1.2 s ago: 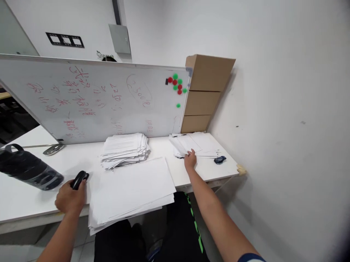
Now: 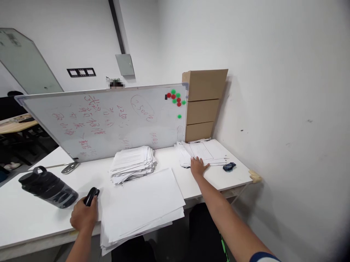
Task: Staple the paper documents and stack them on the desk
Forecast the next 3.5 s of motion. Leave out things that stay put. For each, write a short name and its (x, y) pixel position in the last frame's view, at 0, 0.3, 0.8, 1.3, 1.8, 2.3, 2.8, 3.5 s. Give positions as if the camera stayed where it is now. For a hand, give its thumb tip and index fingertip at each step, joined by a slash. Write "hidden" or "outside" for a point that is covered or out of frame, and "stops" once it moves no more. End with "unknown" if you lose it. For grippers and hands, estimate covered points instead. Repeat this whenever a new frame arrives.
black stapler: (91, 196) (91, 197) (88, 204) stops
document with rectangular frame: (200, 152) (200, 152) (174, 178) (172, 204) (178, 208) (176, 212) (171, 210) (149, 192)
left hand: (95, 195)/(86, 199) (96, 195)/(86, 198) (133, 206)/(134, 194) (156, 211)/(154, 203) (163, 214)/(163, 211) (157, 214)/(156, 211) (151, 214)/(151, 210) (132, 204)/(130, 201)
right hand: (192, 159)/(191, 159) (191, 158)/(190, 158) (174, 197)/(169, 191) (169, 240)/(162, 225) (171, 246)/(160, 233) (203, 205)/(208, 195) (200, 199)/(200, 198) (173, 190)/(173, 185)

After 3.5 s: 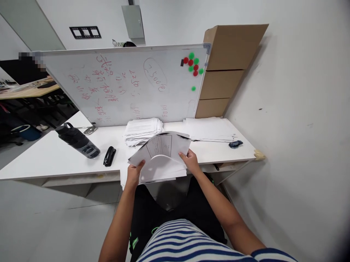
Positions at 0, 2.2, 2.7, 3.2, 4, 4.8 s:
black stapler: (109, 156) (109, 156) (110, 155) (134, 160) (147, 154) (150, 153)
document with rectangular frame: (160, 149) (168, 163) (169, 168) (169, 169) (170, 170) (172, 171)
right hand: (180, 152)/(180, 150) (193, 165)/(192, 161) (191, 170)/(190, 167) (191, 169)/(190, 167) (190, 170)/(189, 167) (193, 168)/(192, 167)

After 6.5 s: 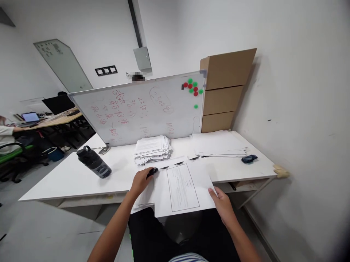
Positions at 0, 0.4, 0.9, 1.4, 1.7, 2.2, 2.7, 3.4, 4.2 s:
black stapler: (152, 172) (126, 168) stops
document with rectangular frame: (183, 187) (192, 184) (181, 184) (167, 181) (165, 181) (162, 182) (158, 184) stops
left hand: (151, 175)/(152, 168) (129, 168)/(125, 165) stops
right hand: (210, 187)/(206, 186) (221, 186)/(218, 183) (207, 183)/(205, 182) (195, 177)/(197, 172) (187, 171)/(189, 165) (186, 168)/(189, 164) (184, 165)/(184, 164) (200, 152)/(204, 146) (208, 151)/(210, 147)

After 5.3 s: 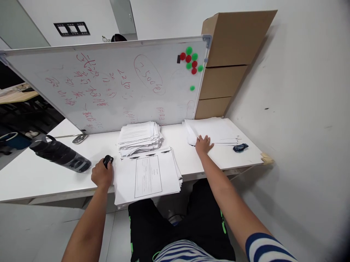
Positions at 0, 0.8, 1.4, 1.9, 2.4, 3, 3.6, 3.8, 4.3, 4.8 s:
document with oval stamp: (211, 131) (210, 131) (171, 149) (163, 176) (179, 180) (180, 181) (178, 183) (178, 188) (163, 155) (150, 150)
left hand: (110, 162)/(104, 159) (110, 162)/(104, 159) (108, 161)/(99, 157) (126, 175)/(138, 170) (148, 180)/(149, 174) (149, 180)/(147, 176) (146, 182)/(146, 177) (144, 187)/(146, 181) (134, 166)/(133, 163) (134, 161)/(132, 159)
right hand: (199, 139)/(200, 136) (200, 137)/(199, 134) (186, 164)/(180, 173) (205, 182)/(192, 177) (216, 177)/(206, 170) (209, 180)/(203, 178) (208, 184)/(204, 178) (207, 188)/(203, 180) (185, 159)/(186, 152) (174, 156)/(173, 155)

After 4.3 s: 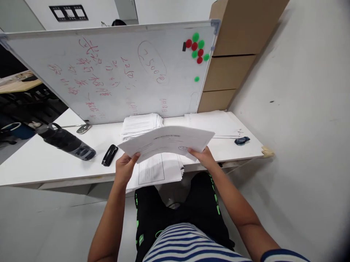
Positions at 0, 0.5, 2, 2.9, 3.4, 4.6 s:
black stapler: (110, 155) (110, 155) (110, 152) (139, 162) (146, 156) (148, 156)
document with oval stamp: (167, 143) (156, 146) (182, 163) (174, 169) (173, 168) (173, 166)
left hand: (139, 154)/(138, 151) (138, 150)/(136, 148) (114, 153)/(109, 155) (139, 164)/(139, 159) (146, 149)/(146, 146) (148, 149)/(149, 147)
right hand: (188, 149)/(189, 142) (177, 146)/(176, 145) (197, 164)/(196, 165) (192, 167)/(190, 168) (192, 164)/(190, 163) (195, 161)/(194, 163)

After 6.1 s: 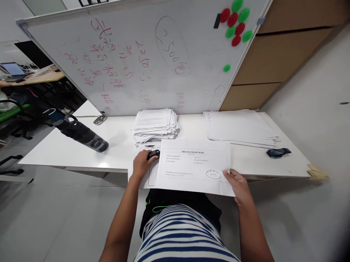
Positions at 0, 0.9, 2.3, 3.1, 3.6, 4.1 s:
black stapler: (153, 155) (117, 151) (119, 145) (116, 149) (113, 154) (113, 154)
document with oval stamp: (194, 166) (159, 163) stops
document with QR code: (238, 127) (238, 127) (238, 127) (240, 125) (199, 138) (186, 151)
left hand: (154, 155)/(151, 152) (120, 151)/(114, 152) (123, 144)/(116, 146) unknown
right hand: (222, 170)/(221, 169) (210, 137)/(215, 132) (217, 131)/(223, 128) (225, 127)/(220, 128) (232, 151)/(222, 149) (220, 161)/(219, 153)

